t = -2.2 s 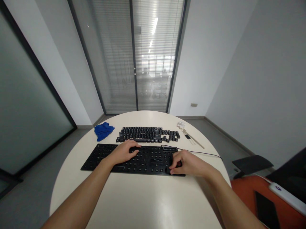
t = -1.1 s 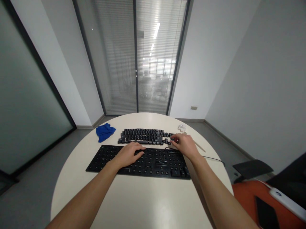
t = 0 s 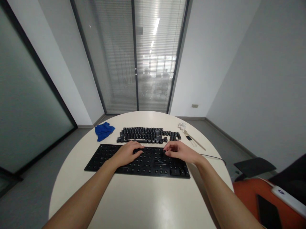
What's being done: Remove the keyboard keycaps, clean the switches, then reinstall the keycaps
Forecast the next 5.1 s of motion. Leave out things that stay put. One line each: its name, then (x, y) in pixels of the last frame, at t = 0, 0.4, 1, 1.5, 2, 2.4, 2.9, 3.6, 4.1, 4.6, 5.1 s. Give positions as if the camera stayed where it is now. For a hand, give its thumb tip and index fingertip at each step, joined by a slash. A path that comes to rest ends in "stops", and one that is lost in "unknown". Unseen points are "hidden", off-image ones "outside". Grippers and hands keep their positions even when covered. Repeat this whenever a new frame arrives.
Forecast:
small black keycap: (164, 151) (163, 165) (165, 169) (165, 171) stops
small black keycap: (166, 140) (166, 140) (166, 140) (166, 140) (166, 140) (166, 140) (166, 140) (166, 143) (166, 142) (158, 161) (160, 168)
right hand: (165, 154)/(165, 153) (167, 169)/(165, 166) (169, 173)/(167, 171) (168, 175)/(167, 171) (168, 176)/(167, 172) (164, 163)/(165, 164) (167, 142)/(167, 140) (168, 144)/(168, 143) (167, 143)/(167, 142) (159, 163)/(158, 162) (162, 172)/(161, 170)

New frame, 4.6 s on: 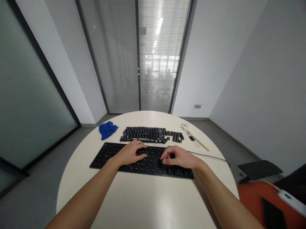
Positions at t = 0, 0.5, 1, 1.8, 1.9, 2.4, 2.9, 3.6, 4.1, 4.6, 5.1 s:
small black keycap: (162, 160) (163, 168) (164, 169) (165, 171) stops
small black keycap: (166, 140) (166, 140) (166, 140) (166, 140) (166, 140) (166, 140) (168, 141) (163, 146) (159, 165) (160, 168) (159, 170)
right hand: (163, 162)/(162, 161) (166, 171)/(164, 170) (165, 174)/(165, 171) (168, 174)/(165, 171) (165, 172)/(165, 170) (168, 142)/(166, 138) (170, 143)/(169, 141) (164, 148)/(162, 148) (161, 169)/(159, 166) (161, 172)/(160, 169) (161, 173)/(160, 171)

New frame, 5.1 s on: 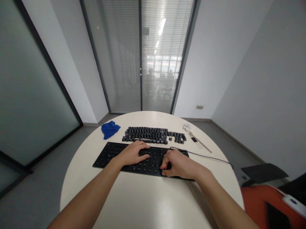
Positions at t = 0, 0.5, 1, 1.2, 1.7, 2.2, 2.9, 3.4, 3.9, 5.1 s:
black keyboard base: (145, 160) (145, 160) (145, 160) (145, 160) (145, 160) (145, 160) (145, 160) (145, 160) (145, 160) (137, 158)
small black keycap: (170, 139) (170, 139) (170, 139) (170, 139) (171, 143) (172, 141) (168, 164) (167, 165) (167, 166) (158, 165)
left hand: (149, 156)/(151, 148) (149, 156)/(151, 148) (149, 156)/(151, 148) (149, 156)/(151, 148) (149, 156)/(151, 148) (149, 156)/(151, 148) (149, 156)/(151, 148) (149, 156)/(151, 148) (149, 156)/(151, 148) (140, 153)/(144, 146)
right hand: (164, 174)/(162, 172) (165, 173)/(162, 173) (174, 141)/(171, 138) (174, 142)/(171, 137) (173, 143)/(171, 142) (172, 141)/(170, 139) (169, 166)/(166, 165) (169, 167)/(165, 165) (168, 167)/(166, 167) (177, 142)/(176, 142)

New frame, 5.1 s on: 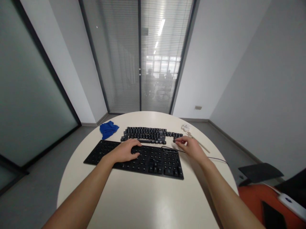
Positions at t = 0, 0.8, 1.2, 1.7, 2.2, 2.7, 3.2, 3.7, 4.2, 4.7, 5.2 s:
small black keycap: (175, 141) (172, 139) (166, 159) (164, 163) (164, 163) (164, 165) stops
small black keycap: (178, 141) (178, 141) (178, 141) (178, 141) (178, 141) (178, 141) (178, 141) (178, 141) (178, 142) (169, 147) (170, 162)
left hand: (138, 154)/(142, 146) (154, 177)/(160, 155) (153, 177)/(160, 155) (153, 177)/(159, 155) (153, 177)/(159, 154) (154, 176)/(160, 155) stops
right hand: (176, 143)/(174, 142) (173, 141)/(172, 140) (167, 161)/(165, 160) (165, 165)/(163, 164) (164, 166)/(163, 165) (166, 167)/(164, 167) (168, 167)/(165, 168) (179, 144)/(177, 140) (180, 144)/(177, 142) (170, 148)/(168, 147) (170, 166)/(168, 164)

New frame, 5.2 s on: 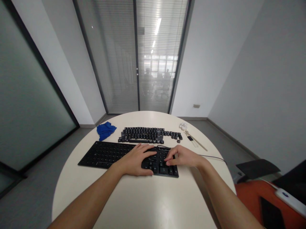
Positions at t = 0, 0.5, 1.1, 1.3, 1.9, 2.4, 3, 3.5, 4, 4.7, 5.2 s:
small black keycap: (178, 141) (178, 141) (178, 141) (178, 141) (178, 141) (178, 141) (179, 141) (172, 143) (171, 157) (170, 163) (170, 164)
right hand: (166, 165)/(165, 163) (165, 167)/(163, 165) (164, 167)/(164, 166) (165, 167)/(165, 166) (167, 167)/(166, 167) (175, 144)/(174, 145) (181, 143)/(179, 141) (173, 144)/(171, 144) (171, 159)/(170, 159) (172, 168)/(171, 164) (172, 167)/(171, 165)

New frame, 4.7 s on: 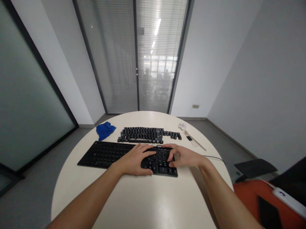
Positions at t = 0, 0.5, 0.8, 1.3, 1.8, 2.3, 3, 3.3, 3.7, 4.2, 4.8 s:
small black keycap: (172, 137) (172, 137) (172, 137) (172, 137) (172, 137) (172, 137) (172, 137) (171, 137) (168, 140) (160, 156) (159, 158)
right hand: (171, 167)/(170, 163) (171, 167)/(170, 164) (171, 167)/(170, 164) (169, 166)/(169, 165) (169, 166)/(169, 158) (171, 146)/(170, 144) (174, 140)/(171, 137) (172, 140)/(171, 138) (170, 140)/(169, 139) (161, 158)/(160, 156) (159, 160)/(160, 159)

